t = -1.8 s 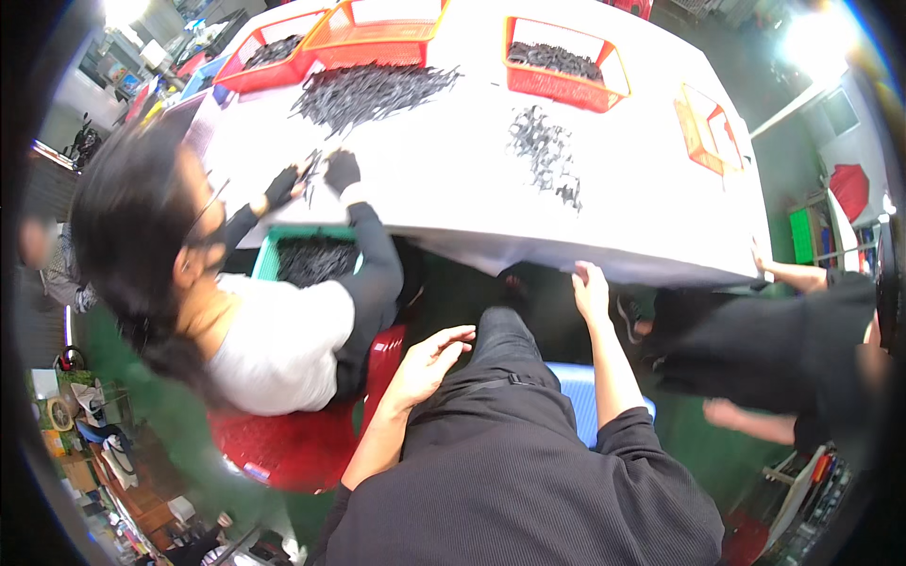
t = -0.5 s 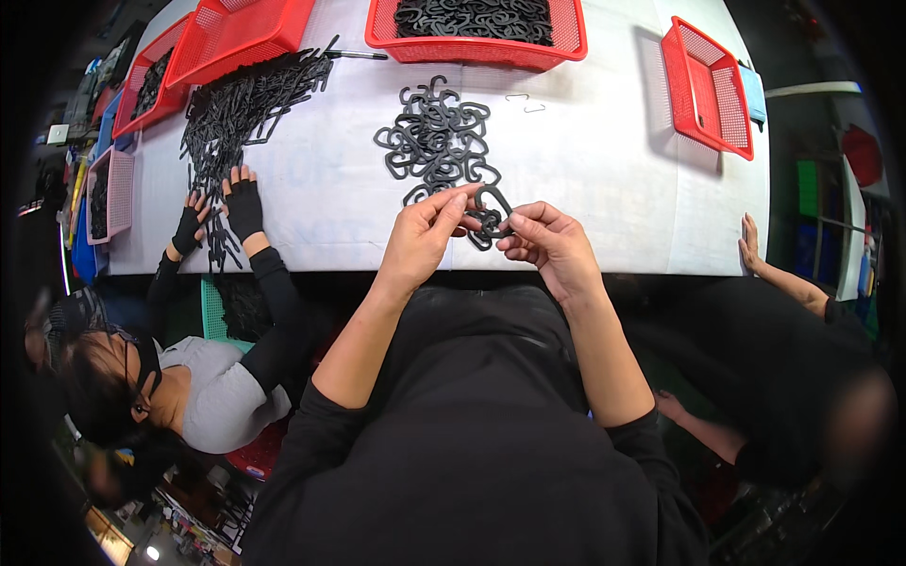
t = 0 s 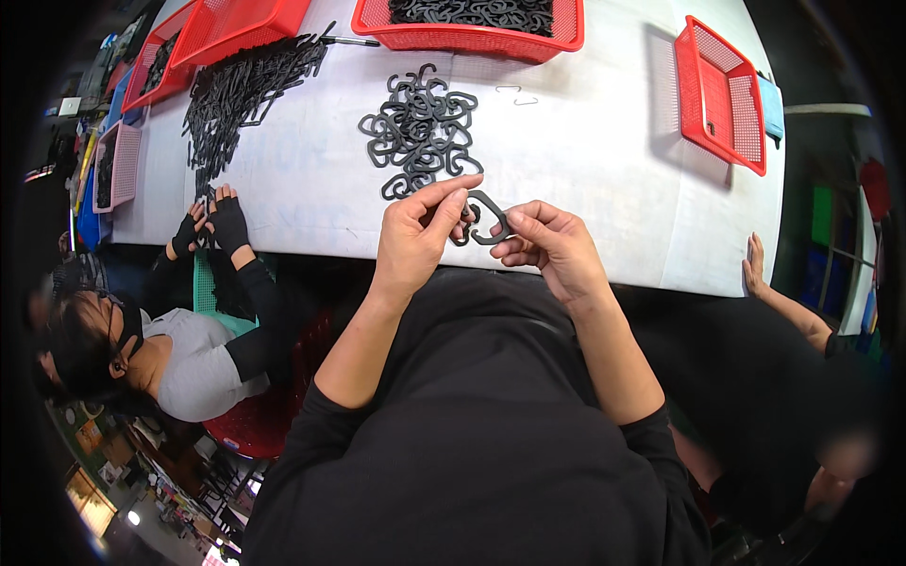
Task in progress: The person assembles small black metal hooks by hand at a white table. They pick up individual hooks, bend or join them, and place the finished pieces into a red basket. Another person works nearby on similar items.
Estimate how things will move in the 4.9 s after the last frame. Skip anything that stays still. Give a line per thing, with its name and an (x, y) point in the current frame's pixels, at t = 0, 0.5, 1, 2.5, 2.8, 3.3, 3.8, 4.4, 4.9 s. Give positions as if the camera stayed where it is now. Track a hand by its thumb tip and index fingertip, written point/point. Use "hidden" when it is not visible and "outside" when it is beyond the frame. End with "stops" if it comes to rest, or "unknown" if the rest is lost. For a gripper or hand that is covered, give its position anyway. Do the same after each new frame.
black C-shaped hook: (490, 216) (495, 179) (489, 166) (492, 185) (442, 190) (393, 202) (447, 153) (413, 192) hidden
left hand: (464, 194)/(478, 180) (459, 178)/(475, 171) (458, 167)/(477, 171) (461, 183)/(467, 170) (406, 141)/(430, 127) (337, 157)/(370, 132) (435, 151)/(457, 143) (341, 149)/(379, 130) (457, 138)/(455, 125)
right hand: (515, 213)/(507, 219) (513, 184)/(502, 184) (520, 158)/(501, 179) (525, 177)/(501, 169) (451, 199)/(446, 177) (418, 221)/(405, 197) (468, 151)/(459, 154) (427, 200)/(426, 190) (533, 36)/(535, 16)

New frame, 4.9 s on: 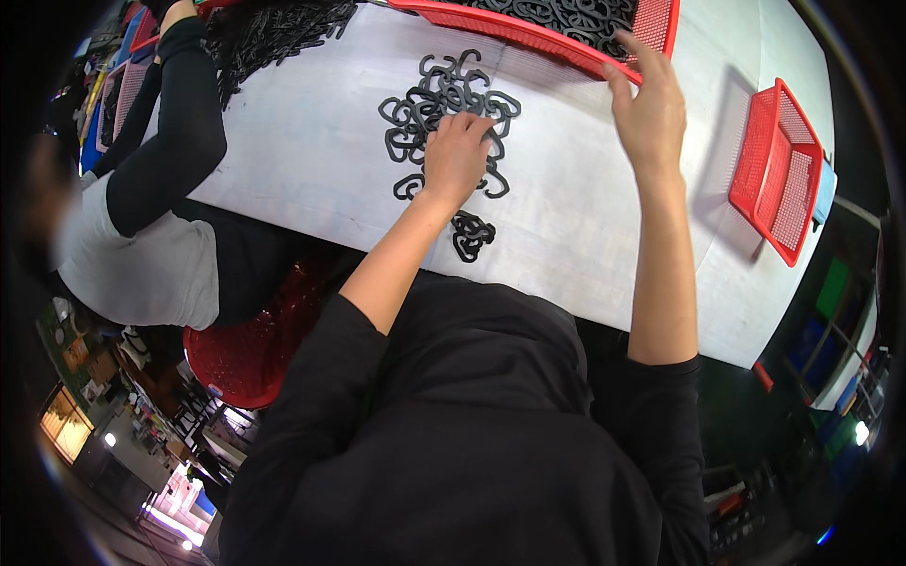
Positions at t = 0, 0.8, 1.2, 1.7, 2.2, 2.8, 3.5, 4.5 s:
black C-shaped hook: hidden (518, 190) (528, 205) (526, 207) (532, 205) (545, 198) hidden hidden
left hand: (487, 143)/(488, 127) (513, 189)/(504, 179) (508, 193)/(510, 192) (494, 193)/(509, 201) (500, 190)/(512, 196) (515, 181)/(522, 191) (476, 175)/(471, 163) (417, 125)/(478, 106)
right hand: (611, 63)/(622, 38) (568, 174)/(532, 178) (555, 201)/(531, 195) (547, 219)/(535, 205) (571, 208)/(540, 210) (583, 200)/(551, 204) (573, 160)/(560, 152) (477, 245)/(475, 216)

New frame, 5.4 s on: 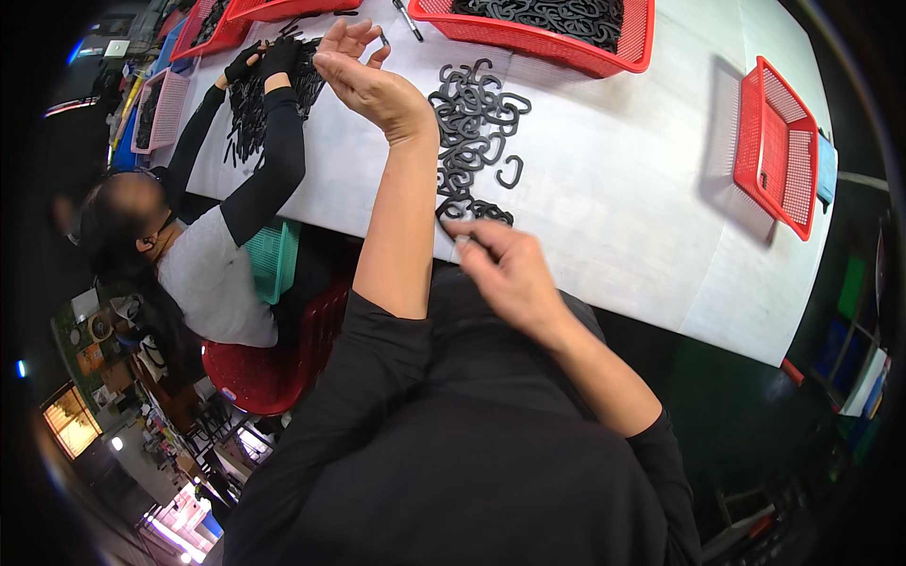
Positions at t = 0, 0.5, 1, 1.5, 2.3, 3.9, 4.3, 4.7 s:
black C-shaped hook: (453, 231) (496, 195) (514, 148) (515, 118) hidden hidden hidden hidden
black C-shaped hook: hidden hidden hidden hidden (543, 104) (553, 159) (540, 174) (534, 154)
left hand: (318, 59)/(351, 23) (333, 32)/(356, 10) (440, 46)/(478, 42) (484, 74)/(514, 79) (535, 106)/(522, 105) (522, 142)/(533, 147) (535, 137)/(543, 147) (489, 109)/(519, 116)
right hand: (463, 243)/(453, 223) (482, 209)/(470, 192) (524, 161)/(503, 161) (525, 118)/(514, 123) (579, 112)/(582, 105) (582, 167)/(565, 186) (558, 179)/(544, 197) (536, 170)/(530, 151)

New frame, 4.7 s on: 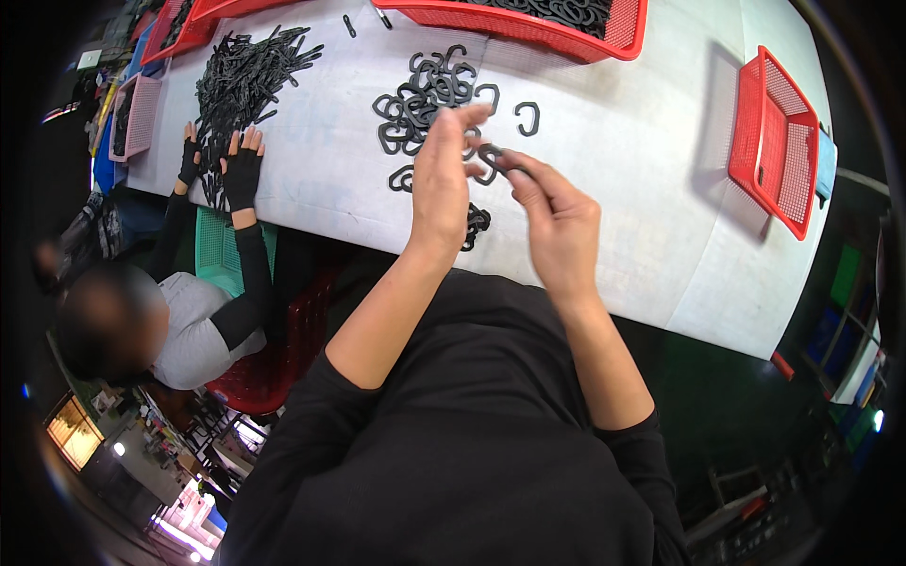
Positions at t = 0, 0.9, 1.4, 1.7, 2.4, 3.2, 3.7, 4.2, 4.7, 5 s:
black C-shaped hook: (505, 161) (454, 181) (433, 176) hidden hidden hidden hidden hidden hidden hidden
black C-shaped hook: (528, 119) (528, 119) (528, 119) (528, 119) (528, 119) (543, 150) (558, 168) (567, 180) (561, 167) (485, 171)
left hand: (452, 114)/(489, 116) (405, 105)/(443, 73) (436, 89)/(462, 74) (385, 93)/(423, 57) (421, 77)/(446, 67) (542, 148)/(534, 147) (530, 148)/(546, 159) (533, 165)/(545, 169) (504, 132)/(524, 136) (437, 91)/(485, 78)
right hand: (507, 181)/(501, 157) (476, 159)/(483, 150) (451, 180)/(435, 155) (435, 167)/(416, 132) (502, 86)/(490, 69) (580, 164)/(580, 145) (590, 180)/(571, 170) (608, 188)/(577, 177) (575, 183)/(567, 158) (497, 195)/(494, 166)

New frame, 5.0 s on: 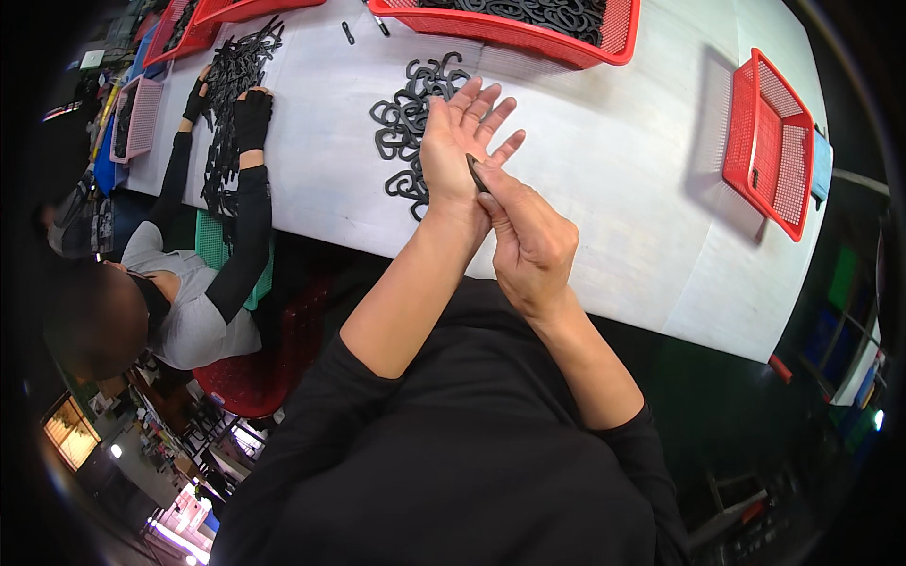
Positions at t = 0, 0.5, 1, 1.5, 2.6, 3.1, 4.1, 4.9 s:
black C-shaped hook: (477, 174) (499, 157) (475, 141) (507, 146) hidden (514, 71) (532, 150) (546, 168)
left hand: (433, 98)/(479, 85) (467, 115)/(496, 120) (520, 183)/(524, 144) (536, 172)/(535, 146) (403, 120)/(443, 102) (438, 104)/(458, 102) (506, 154)/(520, 159) (508, 169)/(511, 158)
right hand: (490, 199)/(487, 169) (547, 149)/(527, 149) (525, 149)/(535, 111) (562, 147)/(554, 113) (446, 207)/(419, 175) (567, 74)/(531, 70) (574, 151)/(550, 140) (559, 179)/(537, 174)

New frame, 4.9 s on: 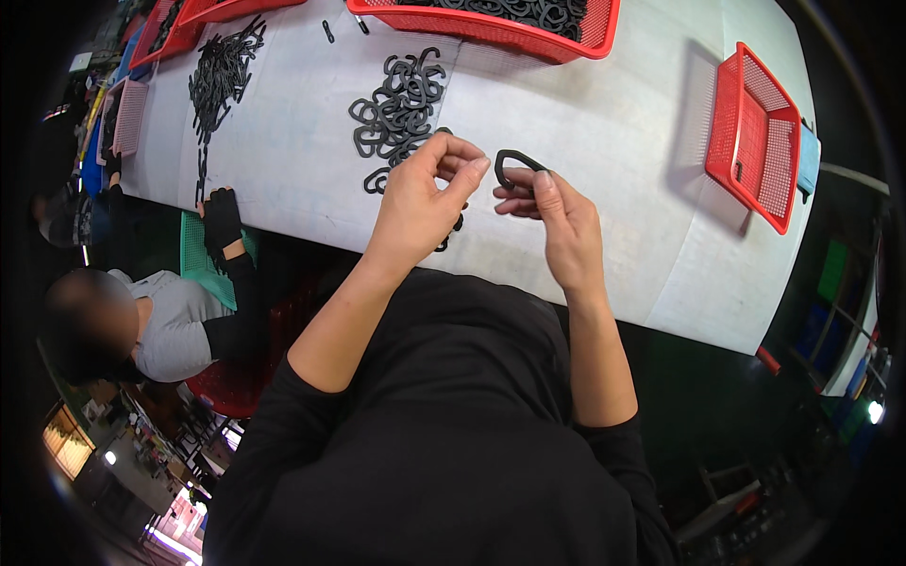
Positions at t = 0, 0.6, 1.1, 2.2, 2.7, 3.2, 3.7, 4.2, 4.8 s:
black C-shaped hook: (517, 167) (521, 120) hidden hidden hidden hidden hidden hidden hidden
black C-shaped hook: (459, 168) (459, 168) (462, 170) (493, 211) (496, 205) (496, 182) (491, 158) (406, 208) (472, 176)
left hand: (483, 167)/(487, 155) (465, 130)/(474, 127) (460, 190)/(454, 164) (464, 206)/(485, 222) (470, 202)/(487, 210) (465, 177)/(496, 187) (420, 140)/(457, 135) (351, 96)/(414, 62) (364, 128)/(443, 89)
right hand: (534, 176)/(513, 170) (563, 94)/(518, 121) (532, 111)/(507, 116) (516, 204)/(504, 177) (537, 189)/(515, 197) (531, 140)/(496, 147) (505, 164)/(493, 154) (435, 233)/(420, 209) (507, 155)/(480, 157)

